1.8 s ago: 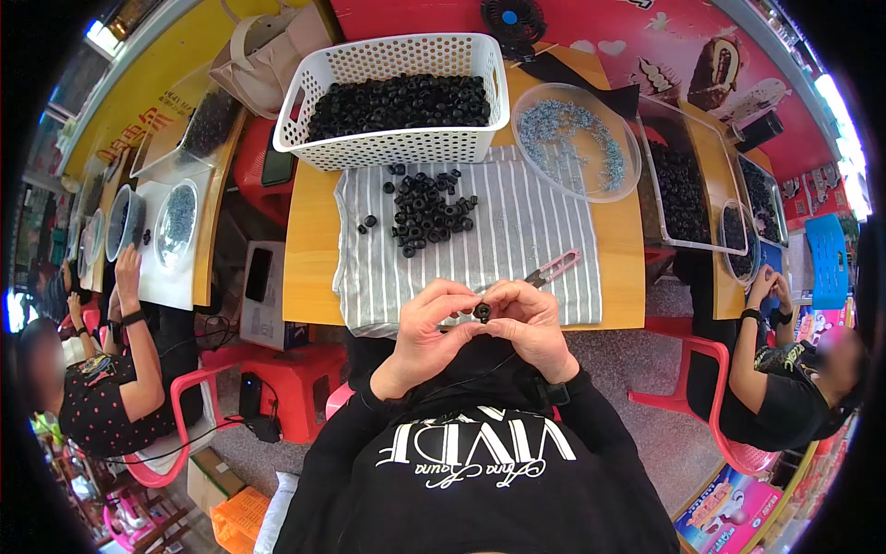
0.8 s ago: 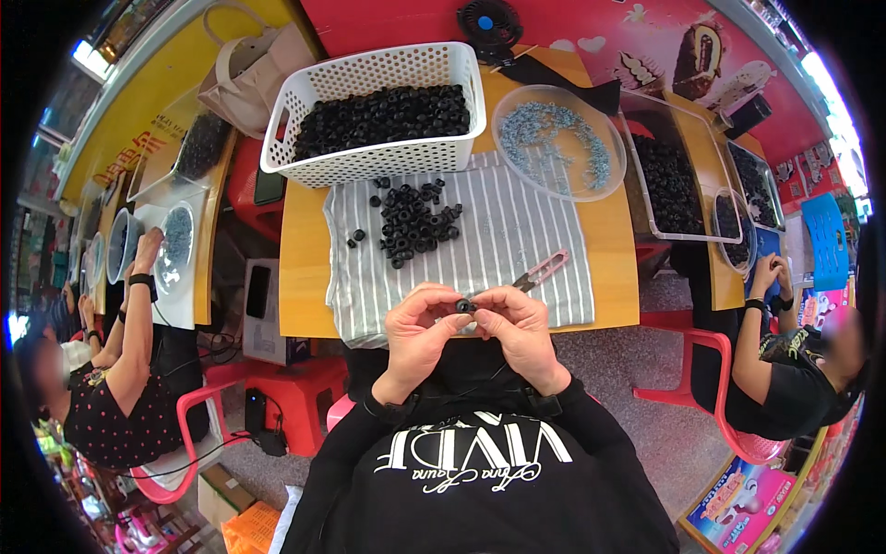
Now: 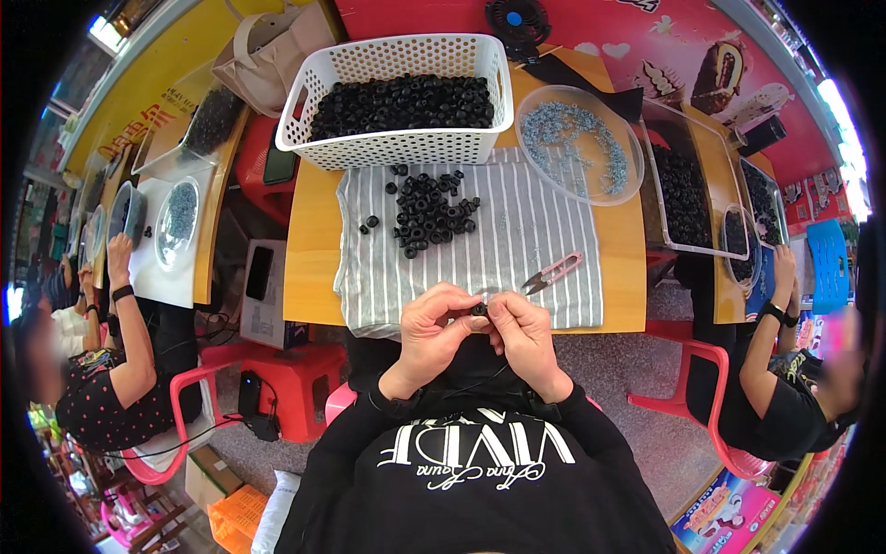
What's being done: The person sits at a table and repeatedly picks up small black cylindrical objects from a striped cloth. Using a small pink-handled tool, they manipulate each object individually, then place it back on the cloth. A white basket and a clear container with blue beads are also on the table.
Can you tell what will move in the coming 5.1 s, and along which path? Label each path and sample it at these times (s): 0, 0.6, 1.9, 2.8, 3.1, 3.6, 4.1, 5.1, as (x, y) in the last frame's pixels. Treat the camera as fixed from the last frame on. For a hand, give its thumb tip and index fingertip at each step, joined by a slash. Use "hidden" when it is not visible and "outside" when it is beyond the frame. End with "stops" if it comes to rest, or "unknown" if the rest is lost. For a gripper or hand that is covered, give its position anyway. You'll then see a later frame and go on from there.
left hand: (480, 321)/(480, 303) (481, 320)/(481, 300) (517, 342)/(527, 321) (484, 327)/(486, 297) (484, 328)/(486, 301) (483, 329)/(481, 296) (487, 331)/(471, 311) (476, 314)/(477, 298)
right hand: (491, 304)/(487, 322) (488, 307)/(489, 309) (477, 317)/(474, 312) (493, 296)/(486, 313) (490, 300)/(487, 320) (491, 299)/(484, 318) (485, 304)/(481, 327) (489, 291)/(474, 318)

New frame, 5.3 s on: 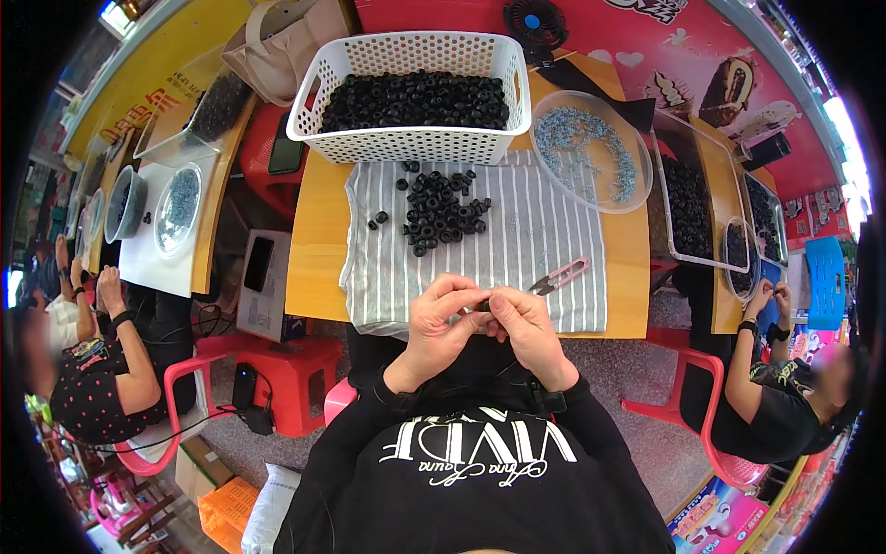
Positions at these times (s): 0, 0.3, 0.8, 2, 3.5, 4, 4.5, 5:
small black cylindrical cap: (485, 305) (482, 317) (488, 325) hidden (474, 296) (478, 305) (465, 288) (461, 288)
left hand: (484, 319)/(487, 292) (500, 350)/(500, 284) (507, 360)/(515, 299) (466, 316)/(474, 307) (467, 302)/(482, 284) (482, 316)/(485, 297) (461, 296)/(469, 280) (454, 294)/(460, 277)
right hand: (493, 297)/(481, 313) (475, 326)/(485, 302) (481, 334)/(491, 306) (516, 251)/(517, 231) (534, 258)/(534, 253) (488, 306)/(488, 302) (495, 242)/(492, 230) (490, 242)/(491, 233)

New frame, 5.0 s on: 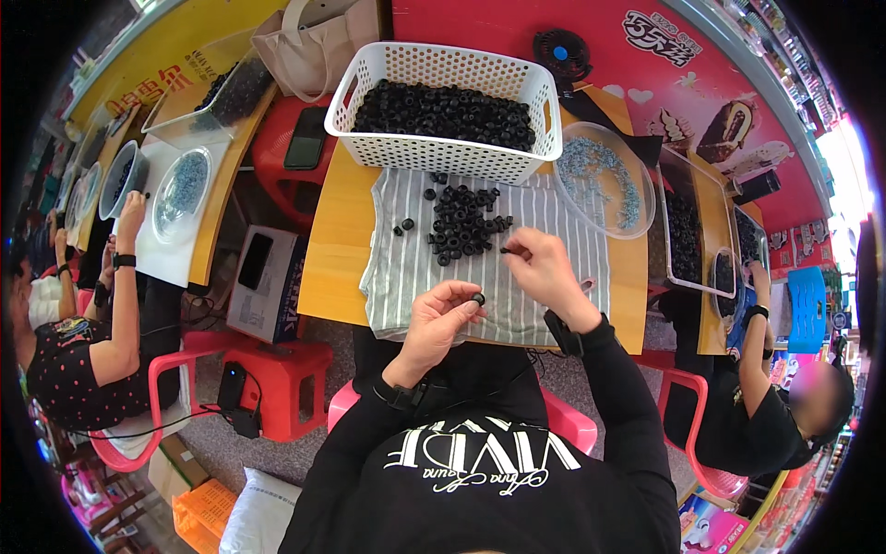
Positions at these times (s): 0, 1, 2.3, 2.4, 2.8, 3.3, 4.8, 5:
small black cylindrical cap: (478, 299) (484, 298) (490, 307) (491, 306) (492, 311) (492, 313) (498, 313) hidden
tiny black insert: (504, 251) (502, 304) (499, 309) (499, 309) hidden hidden hidden hidden
left hand: (471, 304)/(477, 289) (472, 302)/(484, 288) (479, 306)/(491, 293) (479, 307)/(491, 294) (483, 312)/(494, 300) (483, 313)/(494, 301) (491, 316)/(499, 275) (482, 310)/(501, 273)
right hand: (507, 258)/(509, 249) (504, 313)/(505, 307) (503, 316)/(502, 311) (503, 317)/(504, 311) (500, 320)/(504, 314) (500, 322)/(503, 315) (498, 324)/(494, 302) (498, 318)/(491, 301)

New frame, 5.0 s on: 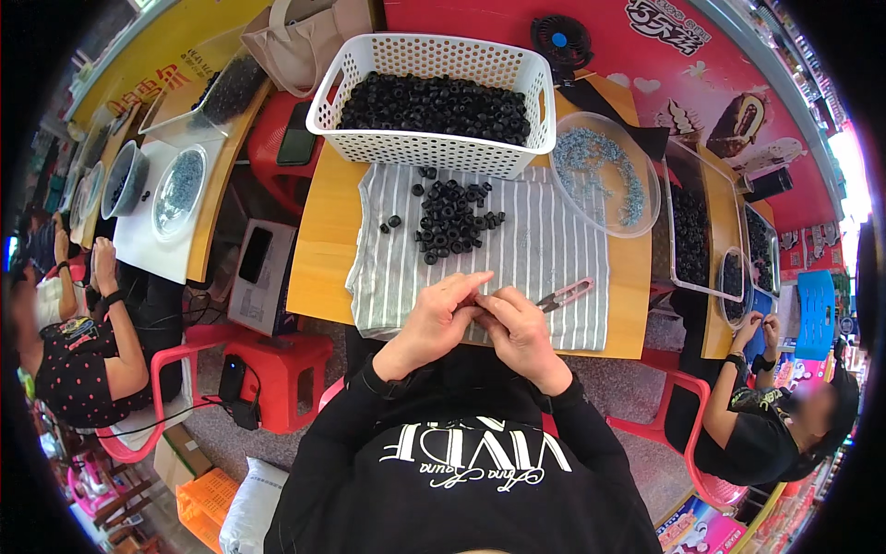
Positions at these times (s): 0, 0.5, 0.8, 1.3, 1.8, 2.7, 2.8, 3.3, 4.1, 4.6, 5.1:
small black cylindrical cap: hidden hidden hidden hidden (494, 307) (492, 328) (492, 330) (495, 339) (492, 326) (485, 303) (484, 303)
left hand: (472, 309)/(491, 272) (468, 313)/(492, 280) (530, 351)/(540, 319) (526, 358)/(533, 337) (499, 330)/(497, 288) (489, 340)/(492, 319) (490, 341)/(493, 321) (487, 343)/(492, 332) (485, 332)/(497, 318) (474, 308)/(482, 296) (476, 311)/(481, 297)
right hand: (488, 318)/(481, 301) (485, 314)/(484, 303) (475, 328)/(478, 322) (505, 296)/(511, 289) (498, 292)/(498, 294) (490, 341)/(491, 319) (491, 340)/(492, 319) (488, 350)/(494, 335) (491, 334)/(495, 316) (491, 312)/(492, 300) (492, 314)/(495, 302)

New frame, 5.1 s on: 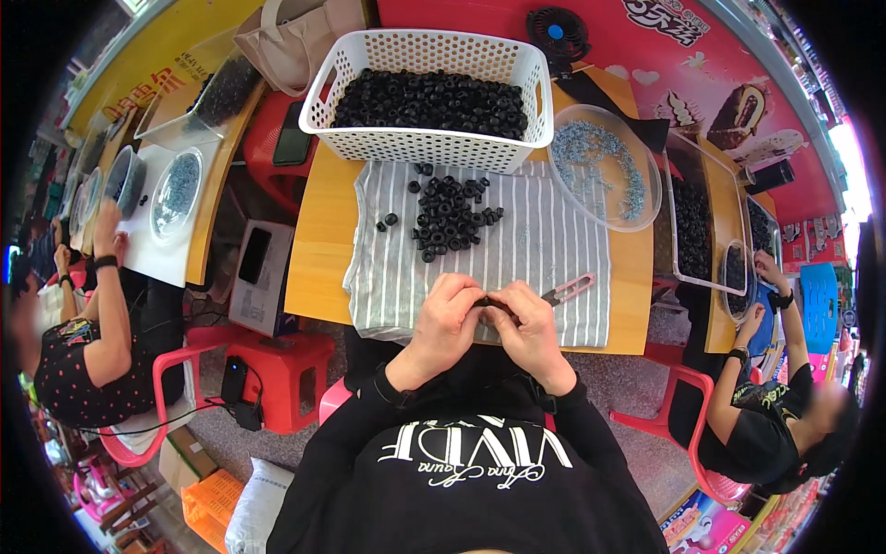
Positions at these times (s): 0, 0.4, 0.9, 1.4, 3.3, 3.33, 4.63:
pink-handled thread snips: (566, 289) (559, 294) (538, 299) (498, 305) (553, 288) stops
right hand: (491, 311)/(494, 300) (572, 305)/(564, 287) (531, 309)/(532, 293) (496, 313)/(500, 300) (493, 319)/(492, 299) (493, 318)/(492, 299) (488, 312)/(491, 303)

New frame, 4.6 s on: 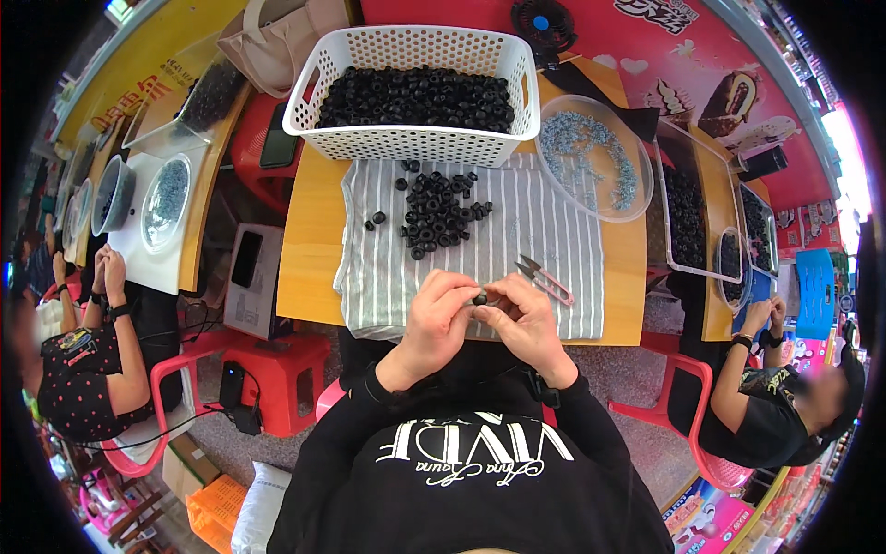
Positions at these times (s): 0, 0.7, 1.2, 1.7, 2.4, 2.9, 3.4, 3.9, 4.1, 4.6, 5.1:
small black cylindrical cap: (479, 298) (658, 239) hidden hidden hidden hidden hidden hidden hidden hidden hidden
pink-handled thread snips: (545, 281) (545, 281) (543, 276) (536, 275) (534, 272) (540, 271) (513, 289) (499, 298) stops
small black cylindrical cap: hidden hidden hidden hidden hidden (481, 245) (475, 272) (476, 286) stops
left hand: (465, 308)/(479, 293) (466, 312)/(466, 299) (447, 260)/(451, 236) (452, 221)/(462, 214) (451, 224)/(455, 212) (473, 246)/(484, 242) (462, 270)/(480, 259) (461, 278)/(480, 275) (462, 283)/(480, 281) stops
right hand: (481, 308)/(484, 299) (651, 249)/(658, 231) (552, 282)/(554, 262) (543, 291)/(544, 287) (541, 286)/(543, 285) (546, 278)/(546, 273) (512, 299)/(514, 285) (495, 308)/(503, 288) stops

